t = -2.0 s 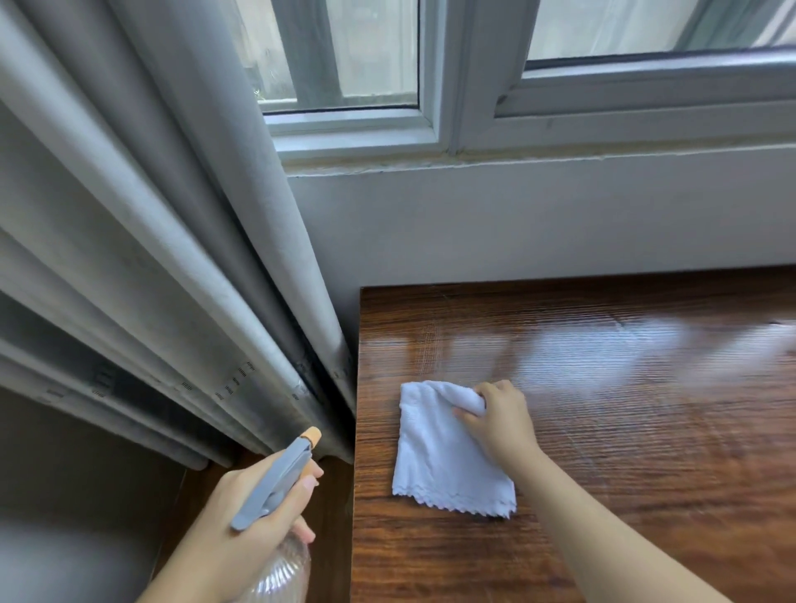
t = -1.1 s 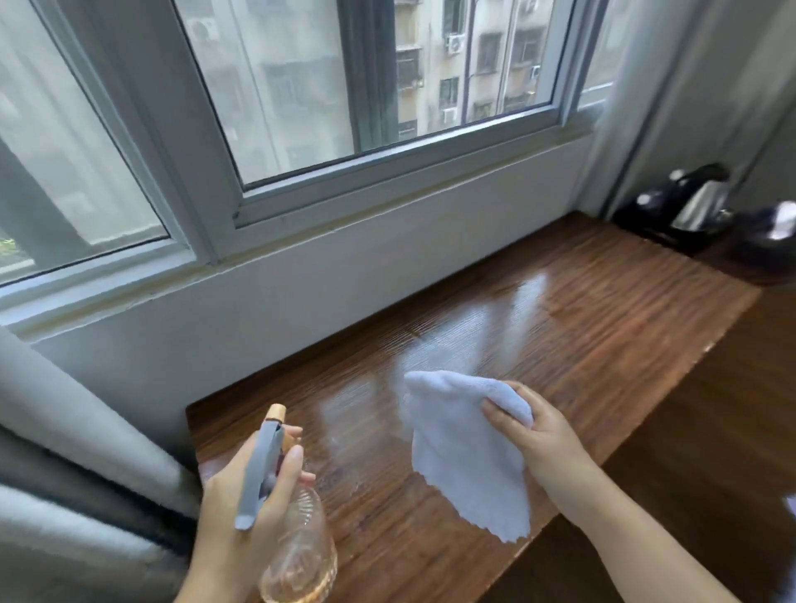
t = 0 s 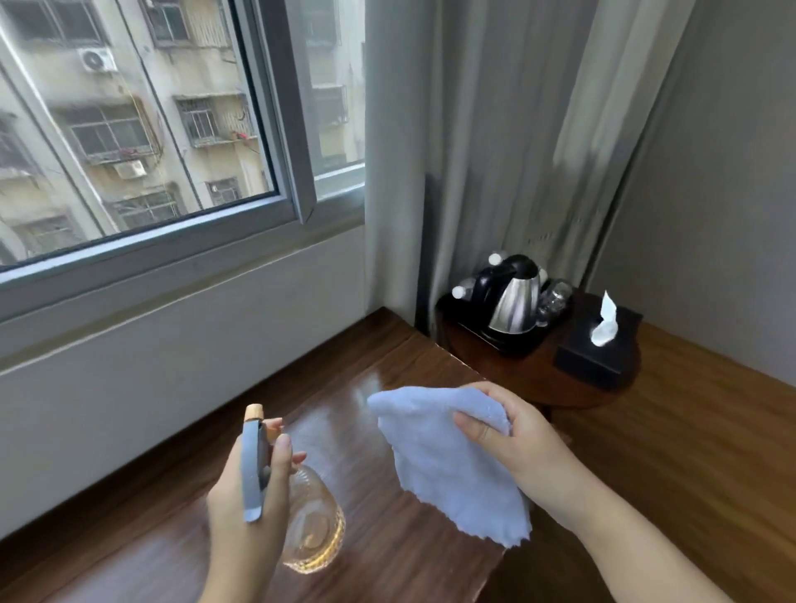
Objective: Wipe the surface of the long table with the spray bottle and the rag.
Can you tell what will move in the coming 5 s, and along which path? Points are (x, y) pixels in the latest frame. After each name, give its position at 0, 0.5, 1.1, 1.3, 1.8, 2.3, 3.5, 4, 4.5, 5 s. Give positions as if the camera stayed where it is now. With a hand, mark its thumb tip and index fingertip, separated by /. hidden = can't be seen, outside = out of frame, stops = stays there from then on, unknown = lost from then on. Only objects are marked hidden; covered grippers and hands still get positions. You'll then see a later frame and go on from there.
clear spray bottle with grey trigger: (294, 497) (317, 396) (313, 350) (310, 345) (301, 351) stops
white rag: (450, 460) (429, 348) (416, 327) (413, 323) (411, 321) (412, 346) (405, 321) (412, 345) (379, 336) (381, 335)
left hand: (289, 436)/(290, 428) (320, 346)/(312, 340) (311, 301)/(299, 299) (313, 298)/(296, 294) (339, 349)/(337, 343) (383, 336)/(379, 333) (374, 306)/(371, 320) (395, 359)/(369, 330) (358, 349)/(340, 334) (357, 339)/(352, 344)
right hand: (453, 412)/(446, 406) (429, 321)/(425, 319) (412, 306)/(408, 306) (411, 299)/(405, 302) (406, 296)/(399, 296) (408, 308)/(400, 308) (422, 284)/(428, 301) (414, 309)/(408, 301) (385, 307)/(382, 308) (387, 308)/(391, 310)

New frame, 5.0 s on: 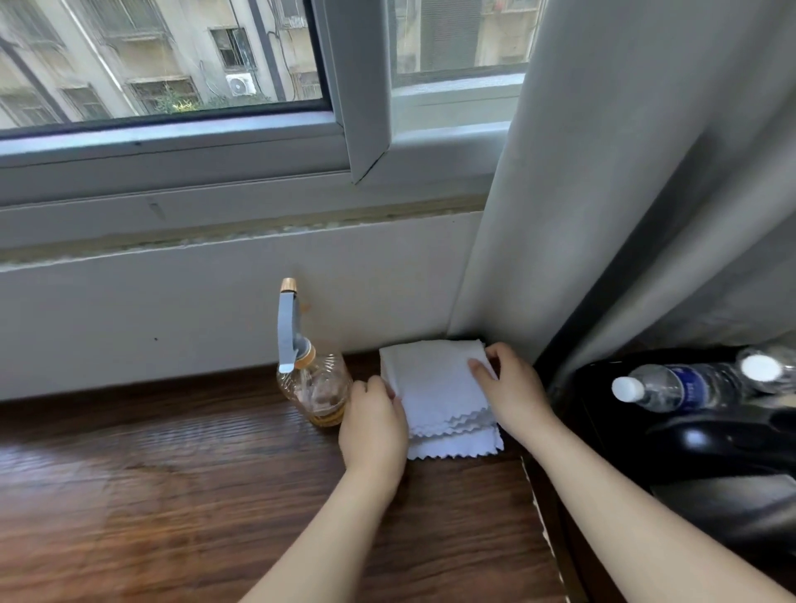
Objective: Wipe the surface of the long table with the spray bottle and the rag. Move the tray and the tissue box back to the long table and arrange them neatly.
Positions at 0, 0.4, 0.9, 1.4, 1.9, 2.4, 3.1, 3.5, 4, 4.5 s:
black tray: (684, 472) (684, 472) (684, 472) (684, 472) (684, 472) (684, 472) (684, 472) (684, 472) (694, 476) (700, 474)
steel kettle with black handle: (740, 472) (740, 472) (740, 472) (740, 472) (740, 472) (740, 472) (740, 472) (740, 472) (685, 470) (686, 468)
pinkish beige cup: hidden hidden hidden hidden hidden outside outside outside (783, 432) (786, 434)
left hand: (394, 391)/(387, 390) (381, 422)/(378, 407) (391, 407)/(386, 386) (365, 463)/(372, 456) outside outside outside (656, 531)/(630, 516) (634, 470)/(642, 457) (634, 471)/(670, 464)
right hand: (472, 358)/(482, 360) (479, 399)/(498, 386) (478, 382)/(486, 370) (504, 417)/(506, 407) outside outside outside outside outside outside

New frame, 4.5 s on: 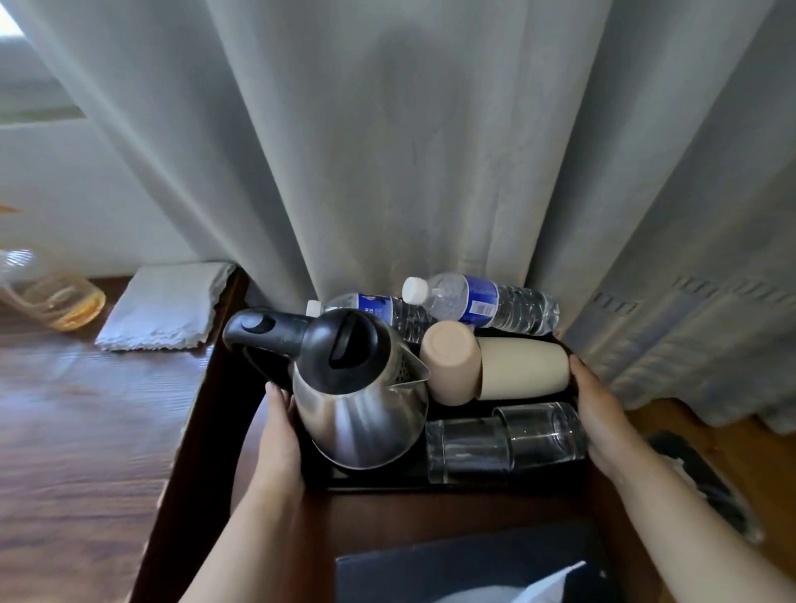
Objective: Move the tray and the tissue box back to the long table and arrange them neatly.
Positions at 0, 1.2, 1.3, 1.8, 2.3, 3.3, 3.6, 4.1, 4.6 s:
black tray: (433, 416) (395, 436) (378, 444) (161, 542) outside outside outside outside outside
steel kettle with black handle: (356, 390) (278, 421) (245, 434) outside outside outside outside outside outside
water bottle with blue label: (373, 313) (292, 317) (256, 324) outside outside outside outside outside outside
water bottle with blue label: (481, 303) (429, 279) (404, 276) (133, 346) outside outside outside outside outside
pinkish beige cup: (450, 362) (400, 366) (375, 371) (62, 496) outside outside outside outside outside
pale green cup: (524, 368) (497, 356) (478, 358) (200, 451) outside outside outside outside outside
clear drinking glass: (466, 450) (441, 483) (421, 495) outside outside outside outside outside outside
clear drinking glass: (541, 434) (533, 435) (517, 441) (257, 556) outside outside outside outside outside
left hand: (279, 381)/(324, 380) (174, 422)/(235, 414) (125, 450)/(196, 427) outside outside outside outside outside outside
right hand: (570, 352)/(549, 351) (543, 315)/(518, 328) (523, 312)/(499, 325) (289, 372)/(277, 383) outside outside outside outside outside

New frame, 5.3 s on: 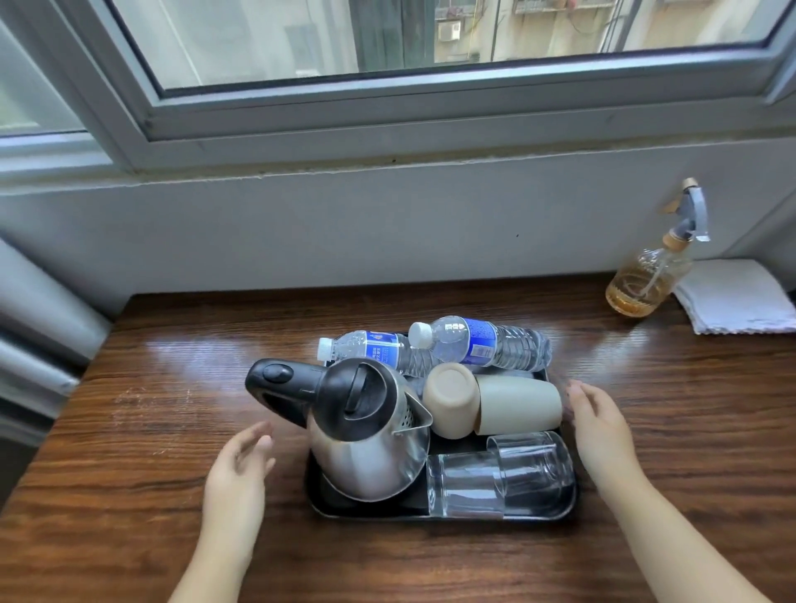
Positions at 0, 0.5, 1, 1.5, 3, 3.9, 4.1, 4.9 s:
water bottle with blue label: (379, 352) (379, 352) (380, 351) (422, 327) (476, 318) stops
water bottle with blue label: (480, 343) (480, 343) (480, 339) (498, 335) (526, 321) (519, 318) stops
left hand: (265, 441)/(271, 426) (347, 307)/(346, 303) (332, 360)/(331, 346) (383, 311)/(374, 301) (466, 339)/(478, 311) (479, 310)/(482, 285) (477, 311)/(483, 288) (490, 357)/(456, 334)
right hand: (574, 387)/(567, 377) (412, 326)/(410, 302) (416, 343)/(414, 316) (459, 310)/(455, 288) (502, 354)/(540, 300) (502, 353)/(525, 311) (506, 347)/(516, 306) (502, 347)/(523, 308)

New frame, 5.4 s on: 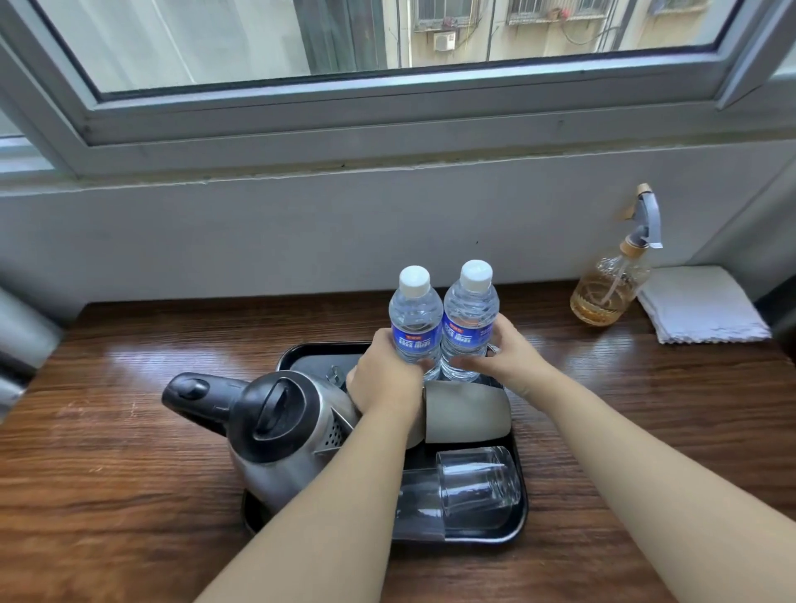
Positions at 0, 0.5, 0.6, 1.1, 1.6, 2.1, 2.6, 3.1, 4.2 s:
pinkish beige cup: (412, 425) (412, 425) (412, 425) (408, 418) (409, 418) (424, 408) (419, 408) (410, 403) (410, 403)
clear drinking glass: (479, 480) (479, 480) (479, 480) (479, 480) (479, 480) (479, 480) (479, 480) (479, 480) (499, 469)
left hand: (432, 355)/(406, 340) (432, 353)/(409, 337) (433, 353)/(408, 337) (397, 414)/(388, 367) (394, 414)/(397, 369) (434, 410)/(417, 365) (427, 414)/(407, 362) outside/(389, 513) (421, 522)/(400, 466)
right hand: (451, 362)/(465, 317) (460, 357)/(462, 313) (460, 357)/(462, 312) (495, 402)/(502, 371) (495, 438)/(501, 389) (483, 420)/(481, 357) (471, 422)/(482, 352) (499, 515)/(499, 445) (511, 498)/(500, 428)

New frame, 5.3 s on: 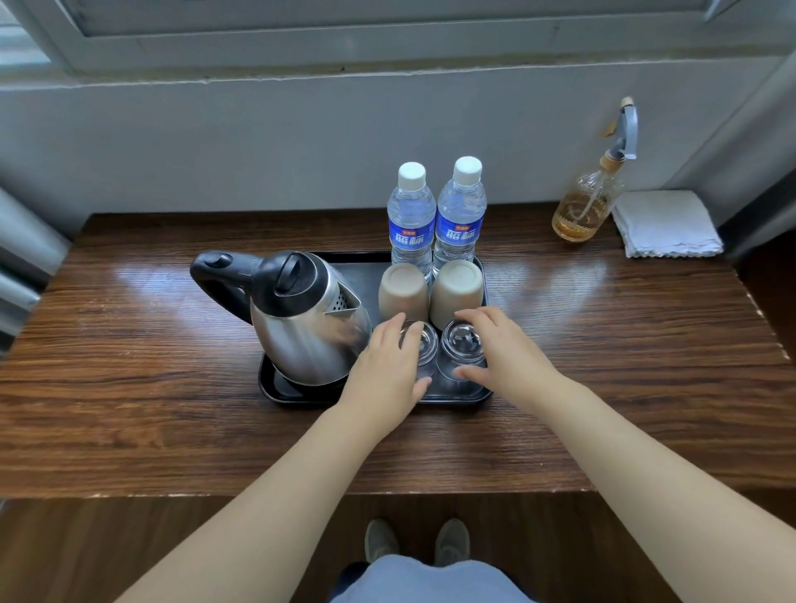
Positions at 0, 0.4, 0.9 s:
left hand: (432, 369)/(419, 311) (308, 393)/(316, 380) (193, 251)/(224, 252)
right hand: (454, 370)/(457, 312) (368, 374)/(366, 339) (270, 352)/(345, 312)

